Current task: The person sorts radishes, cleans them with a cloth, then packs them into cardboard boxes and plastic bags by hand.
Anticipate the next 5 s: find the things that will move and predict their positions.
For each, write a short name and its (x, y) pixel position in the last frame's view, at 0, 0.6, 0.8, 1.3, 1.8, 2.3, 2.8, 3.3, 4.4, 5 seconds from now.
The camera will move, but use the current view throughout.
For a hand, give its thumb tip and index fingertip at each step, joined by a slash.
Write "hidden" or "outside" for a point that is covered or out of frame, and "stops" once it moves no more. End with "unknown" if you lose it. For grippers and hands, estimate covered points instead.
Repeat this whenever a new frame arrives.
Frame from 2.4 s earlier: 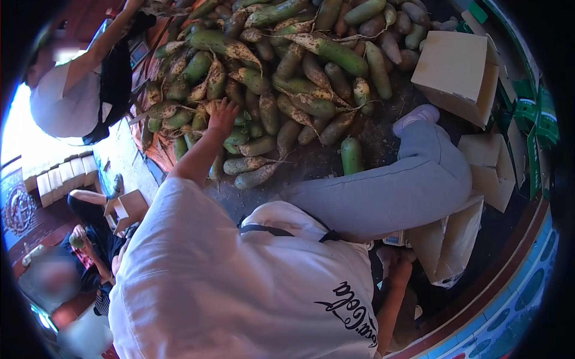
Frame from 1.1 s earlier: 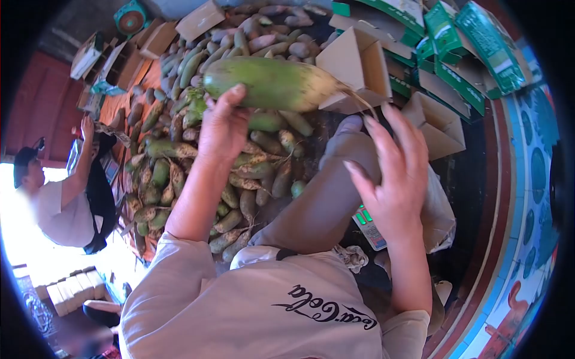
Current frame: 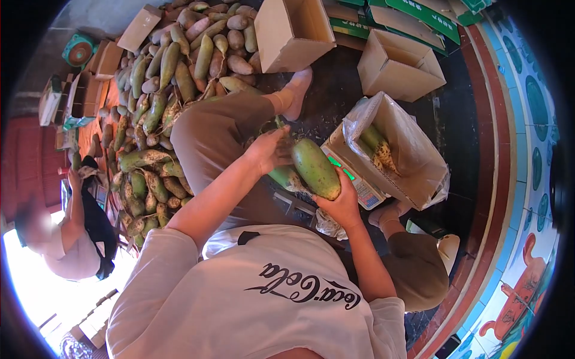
large green radish with pale root end: (316, 168) (314, 168) (307, 168) (294, 154) (296, 143) (286, 145) (306, 163) (290, 145) (377, 140) (394, 173)
dirty white cloth: (331, 224) (331, 224) (331, 224) (332, 227) (316, 187) (315, 178) (322, 166) (326, 209) (337, 213) (337, 213)
left hand: (287, 127)/(290, 133) (308, 151)/(307, 154) (308, 154)/(304, 149) (302, 142)/(289, 135) (309, 149)/(286, 141) (300, 147)/(284, 143) (313, 180)/(305, 148) (302, 150)/(285, 121) (360, 181)/(373, 161) (357, 183)/(371, 161)
right hand: (315, 196)/(334, 166) (319, 188)/(319, 174) (328, 182)/(322, 176) (335, 223)/(337, 223) (324, 189)/(324, 177) (309, 158)/(318, 145) (312, 144)/(312, 136) (326, 221)/(326, 214) (380, 159)/(390, 137) (397, 185)/(405, 169)

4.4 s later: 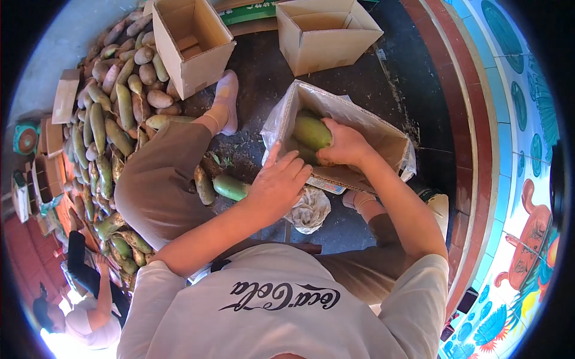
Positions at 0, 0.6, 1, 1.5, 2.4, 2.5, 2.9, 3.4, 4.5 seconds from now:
large green radish with pale root end: (313, 133) (347, 159) (352, 148) (386, 131) (314, 122) (314, 121) (323, 127) stops
left hand: (301, 194)/(308, 168) (300, 196)/(308, 168) (308, 187)/(306, 150) (352, 165)/(352, 116) (293, 198)/(296, 170) (261, 198)/(261, 171) (117, 212)/(113, 208) (189, 255)/(185, 251) (172, 258)/(168, 248)
right hand: (322, 155)/(329, 122) (354, 173)/(360, 149) (369, 175)/(372, 132) (370, 155)/(408, 99) (329, 137)/(330, 119) (330, 140)/(330, 119) (331, 129)/(334, 116) (300, 204)/(304, 198) (307, 208)/(310, 204)

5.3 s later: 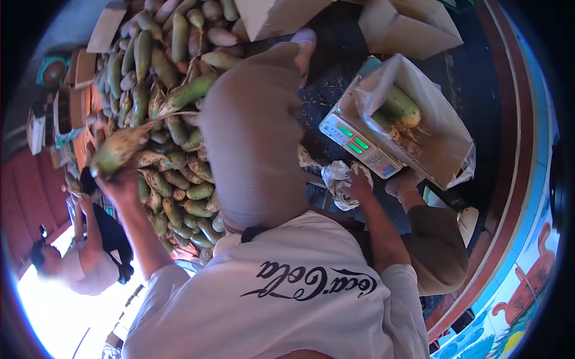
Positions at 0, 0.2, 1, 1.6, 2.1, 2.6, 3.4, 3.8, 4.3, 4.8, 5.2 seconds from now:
plump green radish with thin root: (119, 151) (73, 162) (319, 139) (299, 120) (306, 131) (439, 168) (443, 149) (443, 148) (420, 153) (415, 148) (417, 146)
dirty white cloth: (344, 183) (344, 182) (329, 134) (307, 129) (334, 186) (348, 181) stops
left hand: (99, 168)/(106, 145) (52, 186)/(62, 149) (337, 158)/(325, 123) (317, 134)/(305, 109) (317, 137)/(311, 108) (413, 197)/(418, 101) (462, 153)/(441, 133) (416, 154)/(418, 135) (385, 161)/(395, 145) (384, 161)/(397, 143) (360, 166)/(379, 138)
right hand: (344, 189)/(349, 172) (340, 184)/(343, 167) (351, 169)/(358, 150) (318, 148)/(333, 125) (348, 198)/(360, 160) (443, 221)/(475, 177) (435, 164)/(464, 134) (442, 162)/(458, 139) (432, 170)/(428, 145) (425, 164)/(420, 143) (425, 164)/(430, 145)

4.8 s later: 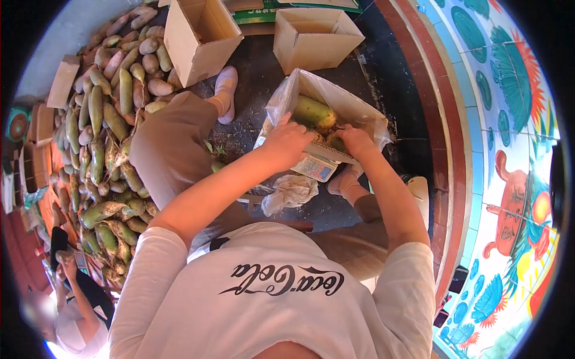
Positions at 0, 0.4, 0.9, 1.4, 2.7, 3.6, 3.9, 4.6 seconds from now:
left hand: (302, 155)/(308, 138) (261, 152)/(267, 126) (151, 134)/(150, 116) (146, 161)/(144, 153) (168, 179)/(165, 174) (182, 246)/(180, 244) (191, 263)/(190, 261) (182, 259)/(179, 265)
right hand: (349, 152)/(339, 136) (349, 152)/(349, 134) (352, 143)/(352, 130) (363, 134)/(361, 127) (347, 141)/(352, 133) (322, 159)/(326, 154) (306, 168)/(312, 166) (301, 170)/(306, 167)

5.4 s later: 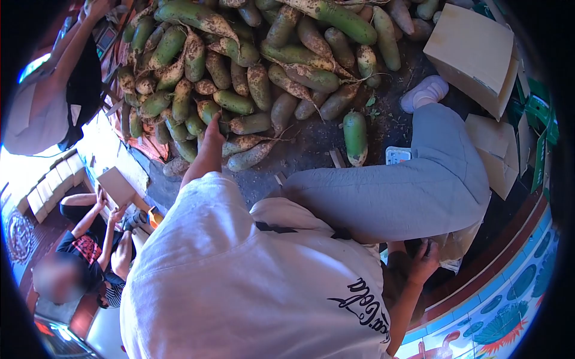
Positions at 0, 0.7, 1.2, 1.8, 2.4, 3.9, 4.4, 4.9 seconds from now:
thick green radish with dirt patches: (211, 114) (217, 89) (399, 30) (485, 264) (479, 211) (427, 174) (439, 188) (440, 199)
dirty white cloth: (376, 212) (376, 212) (376, 212) (376, 212) (376, 212) (419, 235) (439, 198) (442, 193)
left hand: (220, 110)/(224, 112) (217, 97)/(223, 97) (337, 14)/(372, 33) unknown
right hand: (427, 241)/(429, 241) (437, 239)/(438, 238) (479, 261)/(486, 259) (456, 257)/(480, 252) (445, 221)/(451, 213) (416, 246)/(424, 236) (431, 199)/(439, 185) (436, 189)/(433, 177)

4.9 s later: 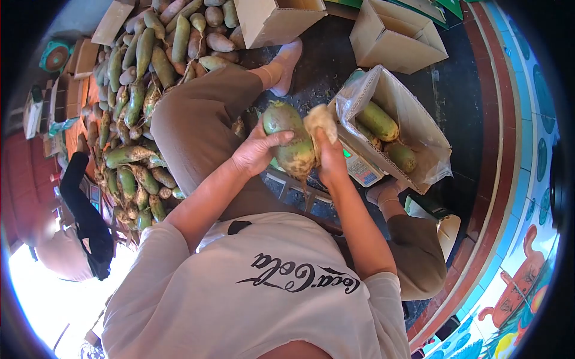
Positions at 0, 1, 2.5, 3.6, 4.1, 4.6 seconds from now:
thick green radish with dirt patches: (288, 137) (289, 126) (339, 174) (408, 142) (370, 129) (387, 145)
dirty white cloth: (321, 126) (318, 187) (374, 199) stops
left hand: (292, 135)/(284, 111) (290, 126)/(285, 103) (305, 142)/(309, 138) (324, 140)/(342, 123) (345, 149)/(359, 130) (319, 91)/(314, 79)
right hand: (319, 129)/(313, 122) (319, 196)/(322, 176) (348, 211)/(357, 167) (406, 170)/(424, 136) (378, 146)/(385, 127) (417, 163)/(423, 158)

